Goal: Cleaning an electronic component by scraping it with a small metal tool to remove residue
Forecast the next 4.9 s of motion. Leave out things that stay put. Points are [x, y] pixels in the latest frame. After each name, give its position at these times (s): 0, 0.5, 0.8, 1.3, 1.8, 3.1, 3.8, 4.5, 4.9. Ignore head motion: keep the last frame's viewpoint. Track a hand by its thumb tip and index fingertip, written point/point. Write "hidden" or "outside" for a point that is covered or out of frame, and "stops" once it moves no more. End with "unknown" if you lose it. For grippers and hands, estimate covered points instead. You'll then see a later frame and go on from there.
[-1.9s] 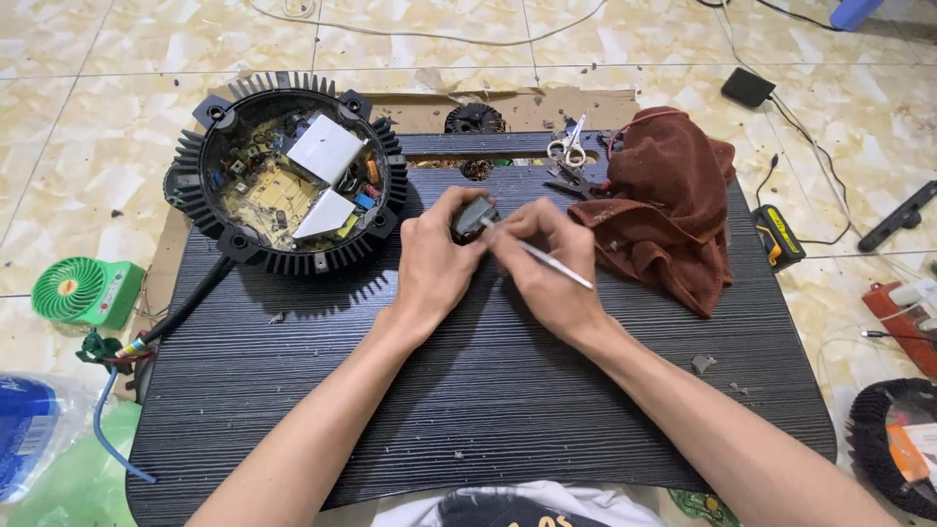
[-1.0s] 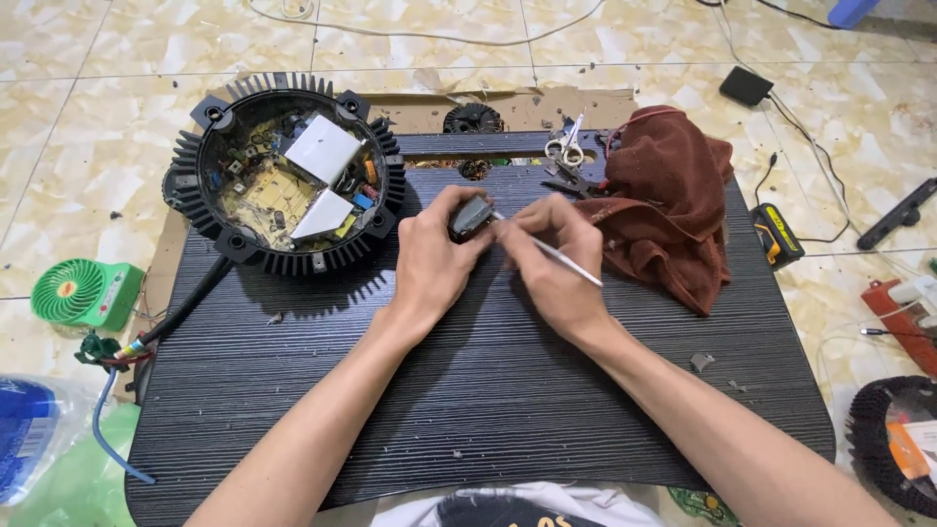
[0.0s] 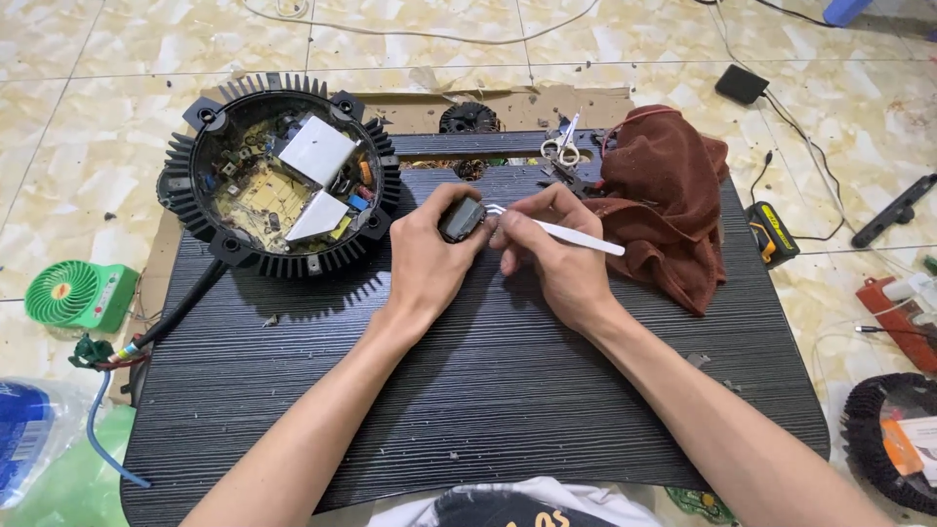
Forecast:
metal tweezers: [558, 231] [551, 220] [554, 220] [554, 222] [550, 231] [531, 255] [515, 268] [529, 258] [533, 256]
left hand: [494, 226]/[480, 197] [490, 233]/[482, 200] [488, 232]/[483, 200] [493, 229]/[483, 201] [490, 233]/[487, 201] [477, 240]/[484, 211] stops
right hand: [504, 212]/[510, 207] [488, 219]/[499, 212] [491, 218]/[500, 216] [491, 220]/[498, 222] [484, 227]/[496, 227] [485, 238]/[495, 245] [464, 256]/[481, 264] [477, 245]/[493, 252] [483, 239]/[497, 248]

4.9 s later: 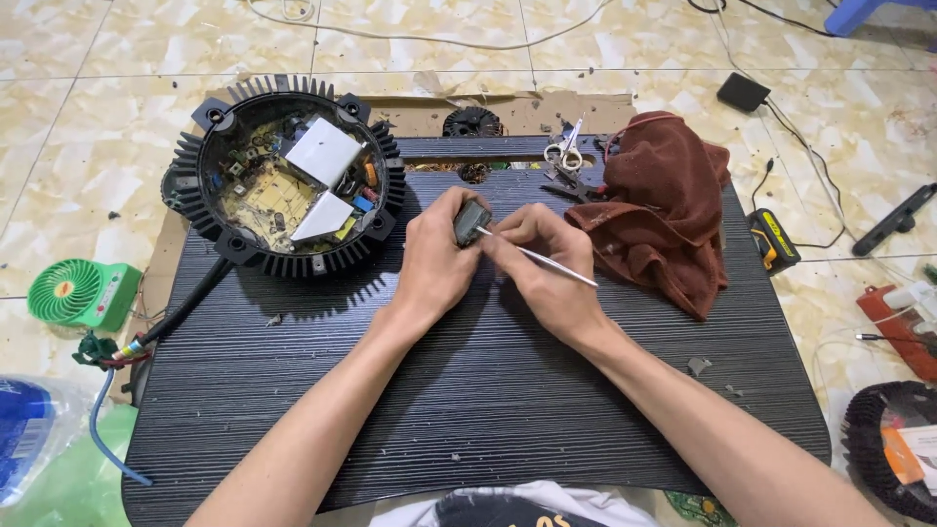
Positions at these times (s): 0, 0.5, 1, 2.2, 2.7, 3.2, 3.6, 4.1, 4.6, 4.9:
metal tweezers: [537, 258] [540, 247] [521, 258] [547, 240] [527, 258] [536, 246] [527, 257] [542, 237] [536, 241] [532, 242]
right hand: [487, 241]/[501, 250] [490, 228]/[505, 237] [470, 247]/[489, 252] [498, 225]/[514, 234] [470, 252]/[488, 252] [484, 238]/[498, 244] [474, 250]/[489, 247] [491, 226]/[500, 232] [485, 230]/[494, 233] [483, 239]/[490, 236]

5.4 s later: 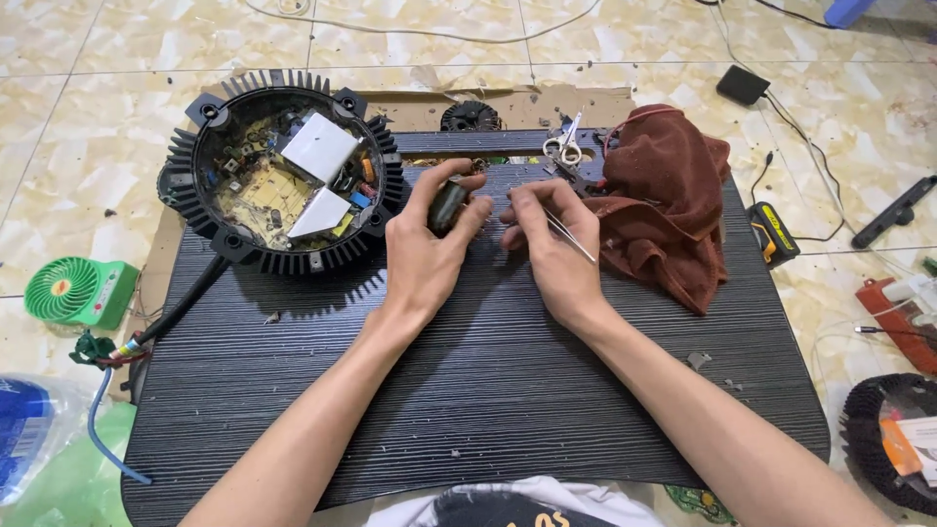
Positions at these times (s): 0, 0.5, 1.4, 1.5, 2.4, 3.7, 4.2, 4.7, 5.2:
small copper-wound transformer: [448, 206] [475, 210] [470, 199] [467, 198] [463, 214] [495, 208] [487, 205] [471, 208] [467, 205]
metal tweezers: [556, 224] [527, 226] [553, 219] [558, 220] [545, 225] [562, 218] [559, 218] [567, 215] [568, 218]
left hand: [492, 199]/[475, 164] [449, 181]/[477, 167] [468, 203]/[455, 170] [468, 199]/[457, 171] [442, 195]/[458, 195] [459, 186]/[481, 204] [474, 181]/[479, 193] [469, 192]/[468, 179] [496, 232]/[460, 173]
right hand: [518, 191]/[511, 194] [463, 245]/[496, 181] [505, 212]/[515, 175] [526, 189]/[511, 175] [484, 223]/[495, 187] [503, 202]/[521, 188] [524, 178]/[507, 187] [524, 196]/[517, 183] [533, 186]/[513, 194]

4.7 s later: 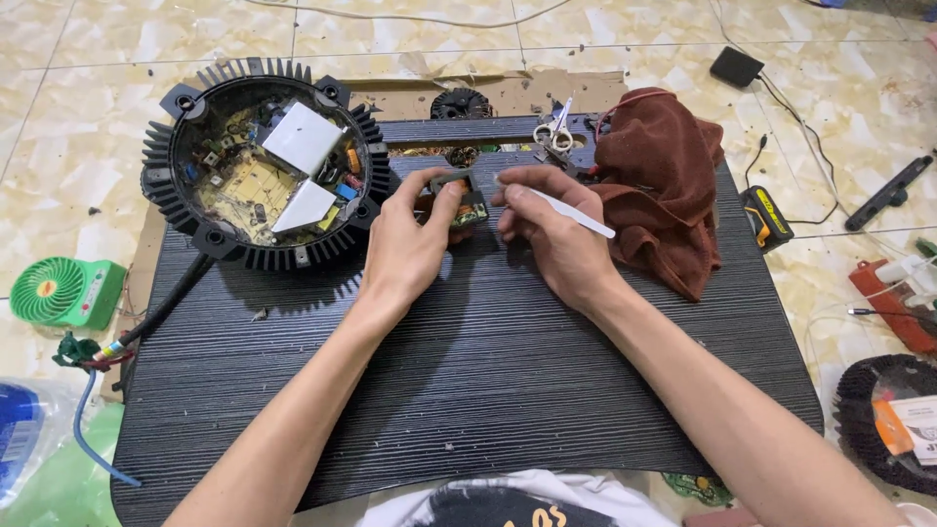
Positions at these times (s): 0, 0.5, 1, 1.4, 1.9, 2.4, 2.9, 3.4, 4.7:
small copper-wound transformer: [458, 201] [455, 198] [467, 212] [467, 211] [466, 208] [468, 207] [465, 210] [468, 211] [473, 214]
left hand: [456, 184]/[455, 171] [484, 225]/[447, 165] [479, 241]/[470, 179] [479, 241]/[471, 175] [485, 241]/[452, 178] [487, 241]/[460, 169] [489, 244]/[459, 177] [490, 244]/[478, 172] [488, 253]/[490, 176]
right hand: [512, 187]/[505, 175] [521, 177]/[501, 186] [500, 223]/[516, 205] [497, 226]/[514, 218] [496, 224]/[513, 218] [495, 229]/[508, 207] [496, 229]/[508, 205] [500, 210]/[513, 205] [497, 228]/[519, 220]

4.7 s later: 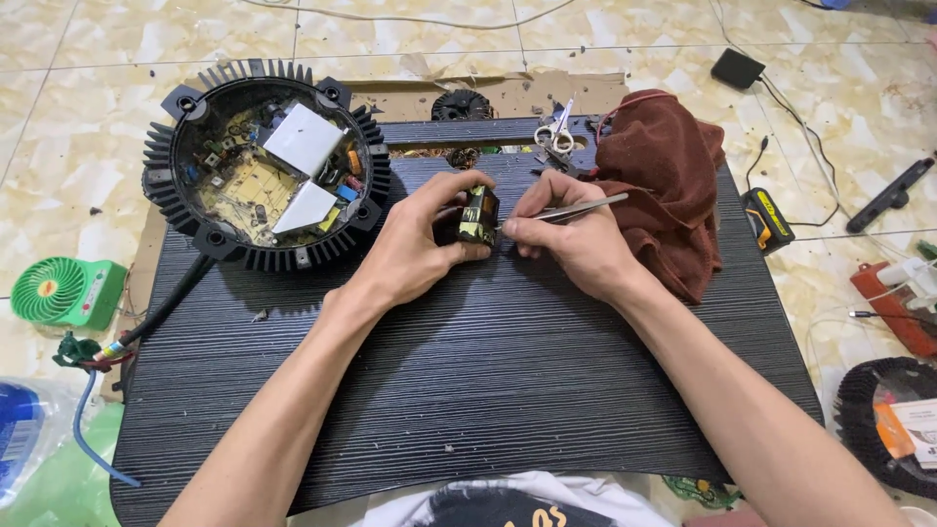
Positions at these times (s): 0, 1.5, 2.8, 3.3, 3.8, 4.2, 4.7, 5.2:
metal tweezers: [564, 211] [553, 198] [552, 197] stops
left hand: [490, 254]/[493, 178] [485, 252]/[478, 180] [476, 246]/[470, 181] [475, 243]/[473, 178] [474, 238]/[468, 175] [477, 240]/[473, 178] [476, 239]/[470, 177] [475, 238]/[466, 174]
right hand: [500, 230]/[522, 221] [505, 212]/[531, 213] [495, 213]/[518, 214] [500, 209]/[521, 207] stops

